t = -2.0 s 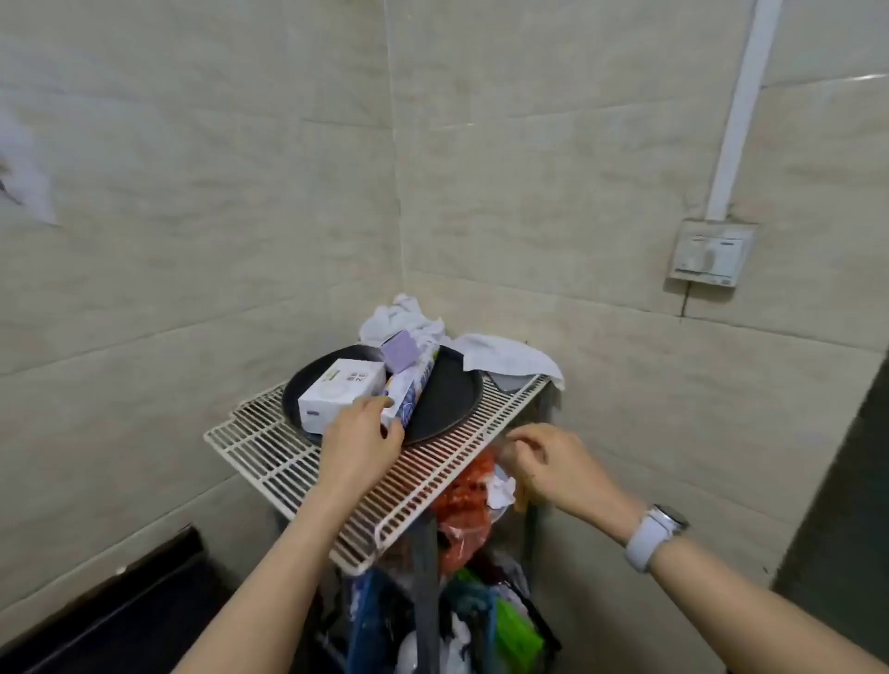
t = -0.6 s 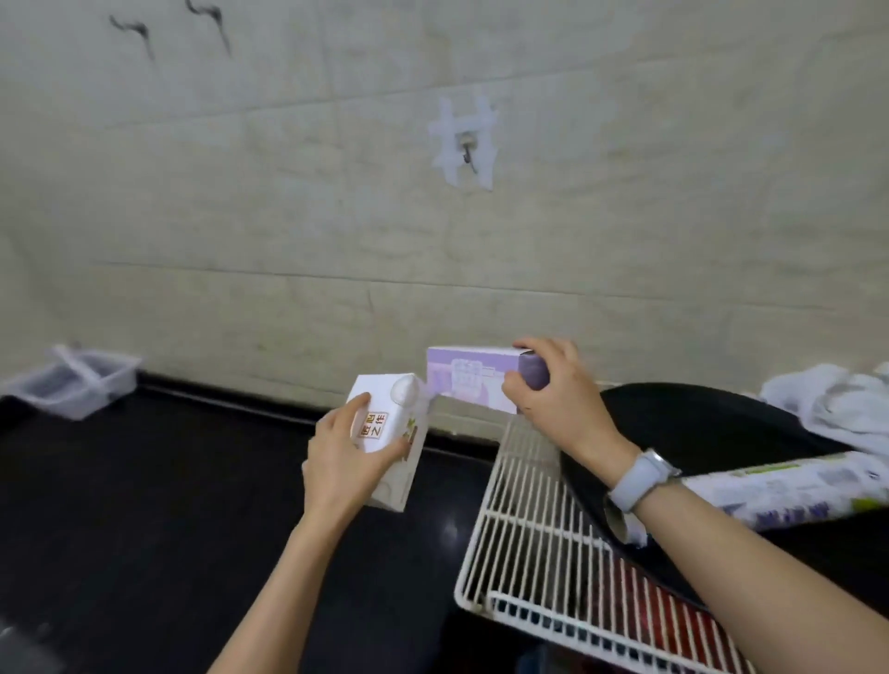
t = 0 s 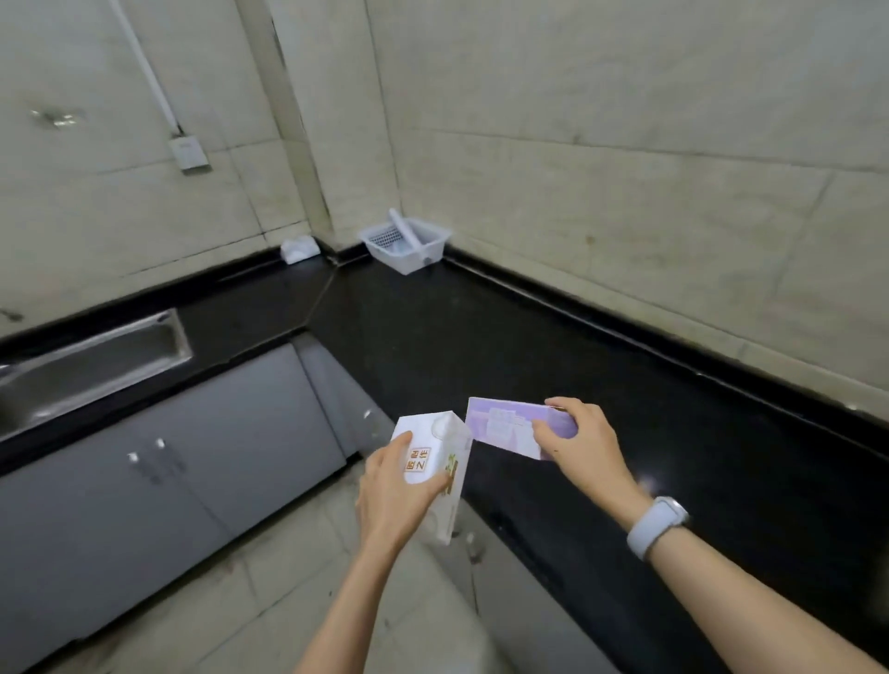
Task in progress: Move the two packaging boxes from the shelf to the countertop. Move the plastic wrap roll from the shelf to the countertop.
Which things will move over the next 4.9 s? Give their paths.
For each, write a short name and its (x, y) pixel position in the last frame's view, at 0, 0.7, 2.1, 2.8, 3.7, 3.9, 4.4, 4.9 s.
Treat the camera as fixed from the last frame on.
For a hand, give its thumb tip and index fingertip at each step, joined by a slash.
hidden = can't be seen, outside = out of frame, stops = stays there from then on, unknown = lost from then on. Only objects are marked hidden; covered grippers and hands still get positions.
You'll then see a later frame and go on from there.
white tissue box: (435, 461) (469, 363) (509, 340) stops
purple and white carton: (517, 427) (538, 348) (564, 340) stops
thick plastic wrap roll: outside outside outside outside outside outside (765, 444) (572, 399)
printed paper wrapper: outside outside outside outside outside outside (765, 444) (572, 399)
left hand: (448, 470)/(411, 428) (479, 365)/(462, 344) (719, 594)/(749, 586) unknown
right hand: (537, 425)/(541, 400) (533, 355)/(550, 343) outside unknown

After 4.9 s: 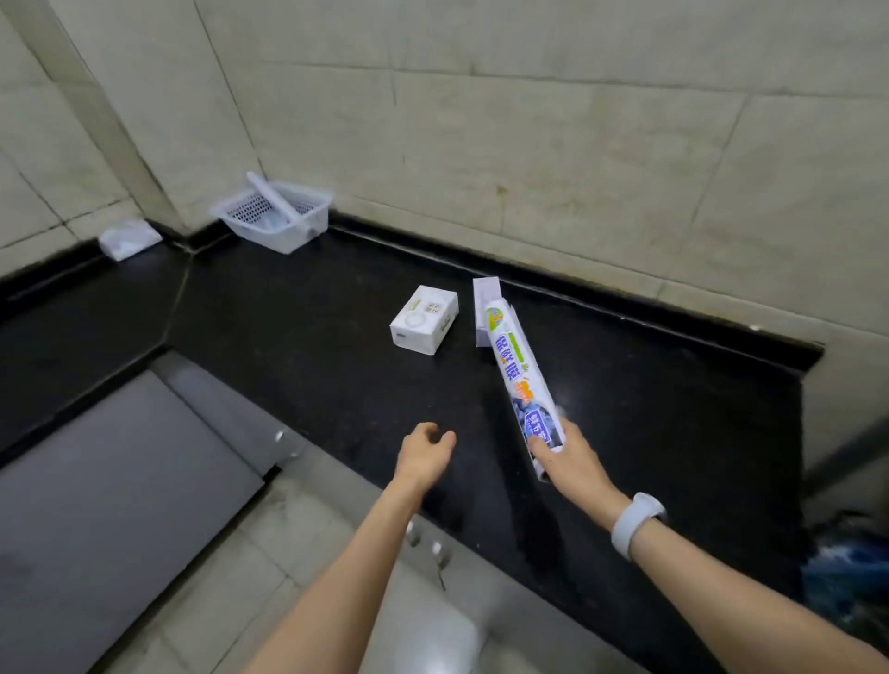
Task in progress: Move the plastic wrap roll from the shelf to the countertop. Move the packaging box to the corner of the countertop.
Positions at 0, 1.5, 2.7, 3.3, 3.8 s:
white tissue box: (425, 318) (421, 291) outside (38, 284) (58, 257)
purple and white carton: (486, 306) (481, 297) (79, 421) (123, 280) (139, 251)
thick plastic wrap roll: (526, 386) (546, 325) hidden hidden hidden
printed paper wrapper: (526, 386) (546, 325) hidden hidden hidden
left hand: (451, 431)/(436, 425) (441, 332)/(421, 297) (20, 497)/outside (82, 317)/(47, 302) (88, 294)/(71, 277)
right hand: (529, 436)/(541, 427) (470, 322)/(494, 300) (95, 426)/(110, 406) (131, 283)/(148, 274) (143, 253)/(162, 247)

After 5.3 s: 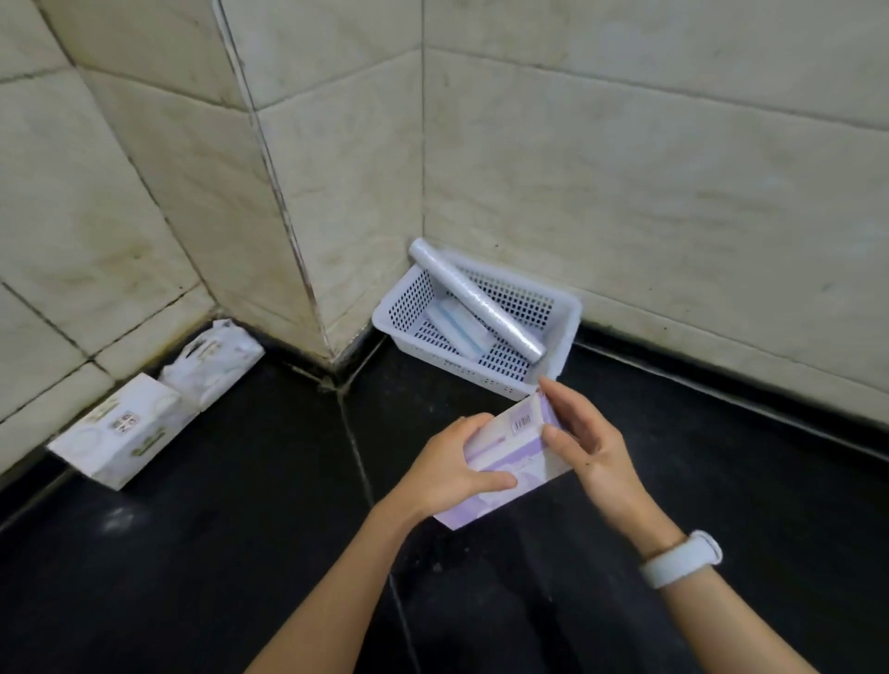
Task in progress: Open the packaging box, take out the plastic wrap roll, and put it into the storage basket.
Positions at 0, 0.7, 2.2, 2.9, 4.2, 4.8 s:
purple and white carton: (503, 459) (482, 446) (468, 450) (463, 465) (402, 462) (391, 451)
small white roll of plastic bags: hidden (522, 450) (496, 445) (485, 459) (441, 328) (444, 343)
left hand: (517, 479)/(507, 424) (479, 475)/(470, 417) (483, 480)/(478, 398) (468, 484)/(476, 429) (419, 431)/(397, 392) (431, 409)/(414, 375)
right hand: (536, 429)/(536, 383) (537, 416)/(536, 402) (479, 477)/(477, 411) (488, 471)/(490, 466) (464, 331)/(467, 323) (493, 346)/(488, 328)

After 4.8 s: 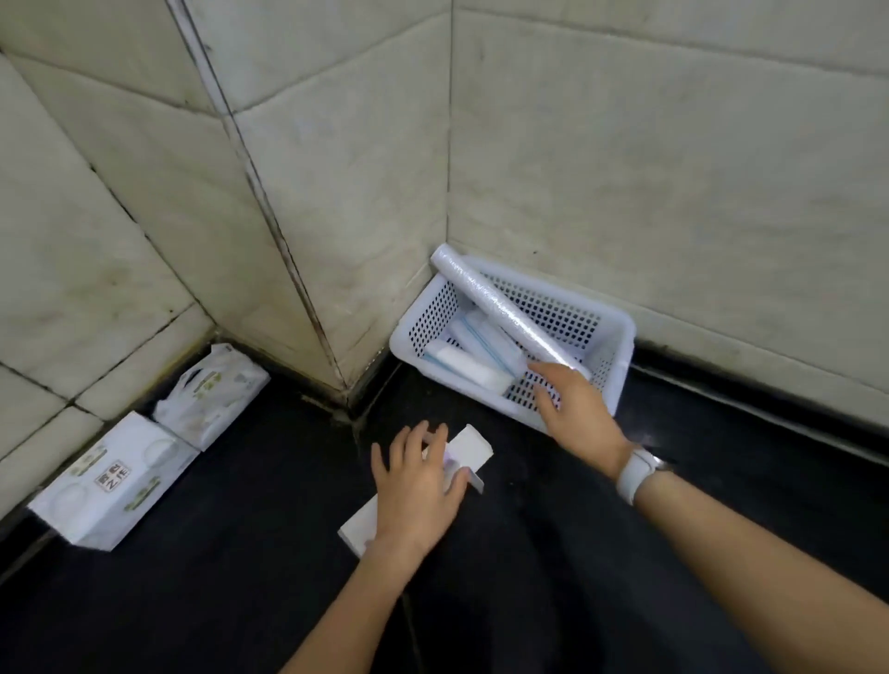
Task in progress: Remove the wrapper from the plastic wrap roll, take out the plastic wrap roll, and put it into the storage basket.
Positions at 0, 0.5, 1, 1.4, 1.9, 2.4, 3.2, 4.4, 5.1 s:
thick plastic wrap roll: hidden outside outside outside outside outside outside (355, 644) (398, 505)
printed paper wrapper: hidden outside outside outside outside outside outside (477, 548) (503, 574)
left hand: (462, 462)/(440, 417) outside/(730, 635) outside outside outside outside outside (345, 564)/(335, 560) (379, 444)/(380, 447)
right hand: (535, 386)/(528, 361) outside outside outside outside outside outside (505, 538)/(475, 491) (508, 518)/(501, 481)

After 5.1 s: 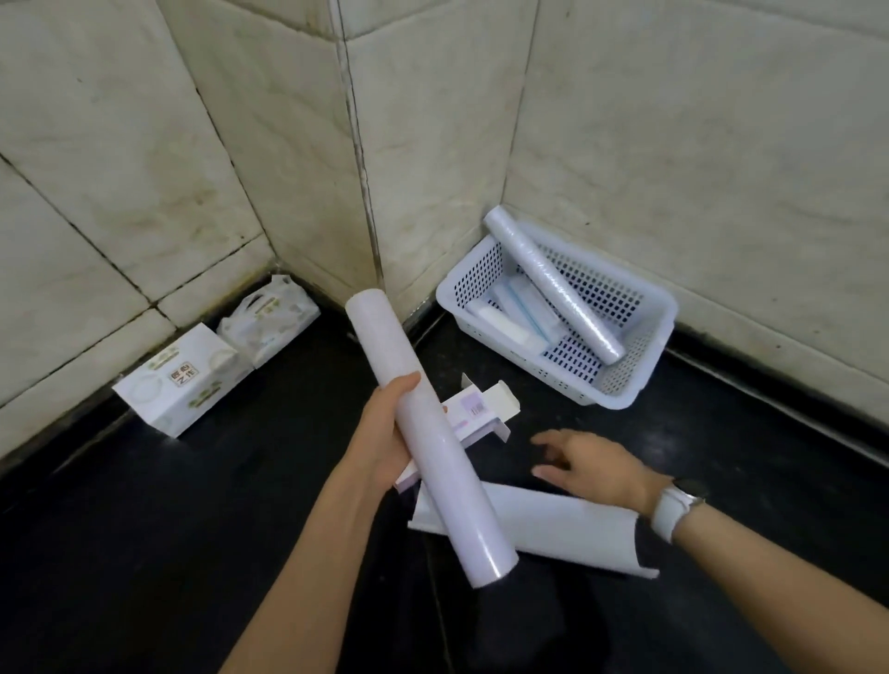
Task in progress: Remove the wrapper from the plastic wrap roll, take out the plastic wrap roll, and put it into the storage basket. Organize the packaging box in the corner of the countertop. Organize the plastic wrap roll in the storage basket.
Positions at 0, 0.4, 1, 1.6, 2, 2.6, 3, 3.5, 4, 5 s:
white tissue box: (183, 379) (183, 379) (183, 379) (183, 379) (183, 379) (185, 378) (188, 394) (199, 394) stops
thick plastic wrap roll: (431, 436) (535, 295) (535, 286) (539, 280) stops
soft white tissue pack: (269, 318) (269, 318) (269, 318) (269, 318) (269, 318) (227, 296) (177, 360) stops
blue-striped bundle of plastic bags: (531, 308) (531, 308) (531, 308) (531, 308) (531, 308) (531, 308) (531, 308) (531, 308) (531, 308) (511, 299)
left hand: (423, 376)/(421, 382) (517, 251)/(520, 250) (485, 318)/(460, 284) (414, 322)/(413, 305) (174, 412)/(151, 388) (156, 421)/(128, 398) (154, 404)/(100, 388) (143, 405)/(106, 394) (353, 378)/(351, 350) (476, 323)/(469, 307)
right hand: (530, 465)/(528, 434) (540, 319)/(548, 287) (554, 320)/(576, 304) (483, 314)/(472, 296) (283, 353)/(265, 324) (199, 302)/(200, 295) (183, 343)/(177, 308) (206, 344)/(214, 315) (423, 354)/(400, 325) (517, 329)/(513, 319)

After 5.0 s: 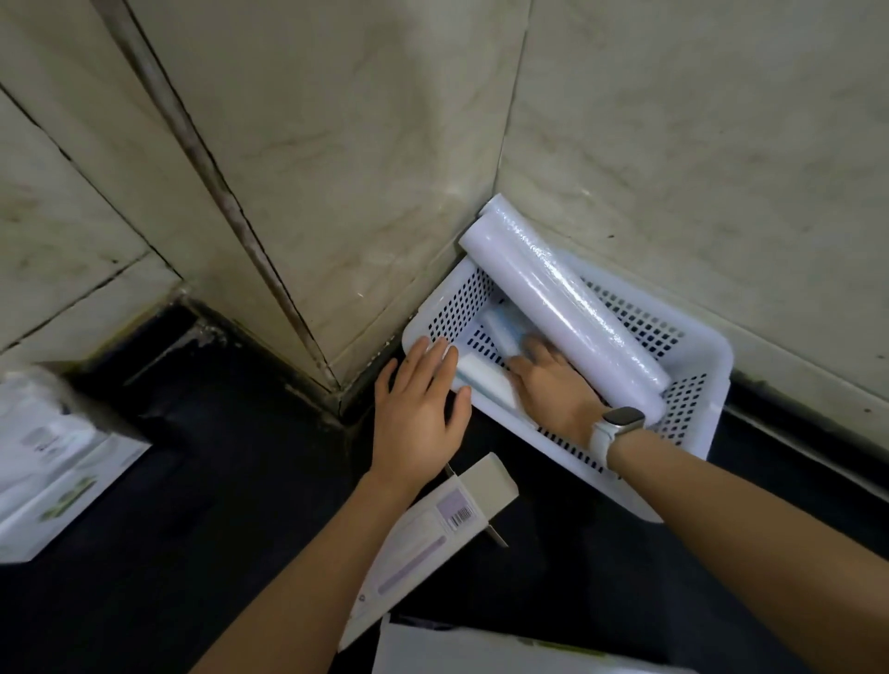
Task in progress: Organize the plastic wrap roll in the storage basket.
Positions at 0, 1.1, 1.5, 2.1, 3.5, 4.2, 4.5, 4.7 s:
thick plastic wrap roll: (561, 324) (561, 324) (561, 324) (561, 324) (561, 324) (559, 277) (564, 267) (566, 271)
small white roll of plastic bags: (486, 379) (486, 379) (499, 392) (492, 387) (506, 391) (529, 399) (525, 408) (518, 400)
thin shiny plastic wrap roll: (578, 293) (578, 293) (578, 293) (578, 293) (570, 292) (533, 295) (541, 287) (539, 288)
blue-striped bundle of plastic bags: (508, 332) (500, 344) (508, 366) (494, 371) (510, 366) (539, 372) (542, 382) (534, 381)
left hand: (461, 386)/(451, 355) (459, 386)/(452, 354) (459, 386)/(452, 354) (460, 387)/(452, 355) (461, 388)/(452, 359) (494, 364)/(504, 338) (524, 389)/(533, 339) (506, 365)/(523, 349)
right hand: (517, 377)/(510, 358) (543, 384)/(515, 336) (537, 384)/(532, 362) (519, 397)/(506, 361) (573, 353)/(574, 314) (568, 355)/(589, 329) (579, 345)/(599, 324) (577, 346)/(599, 325)

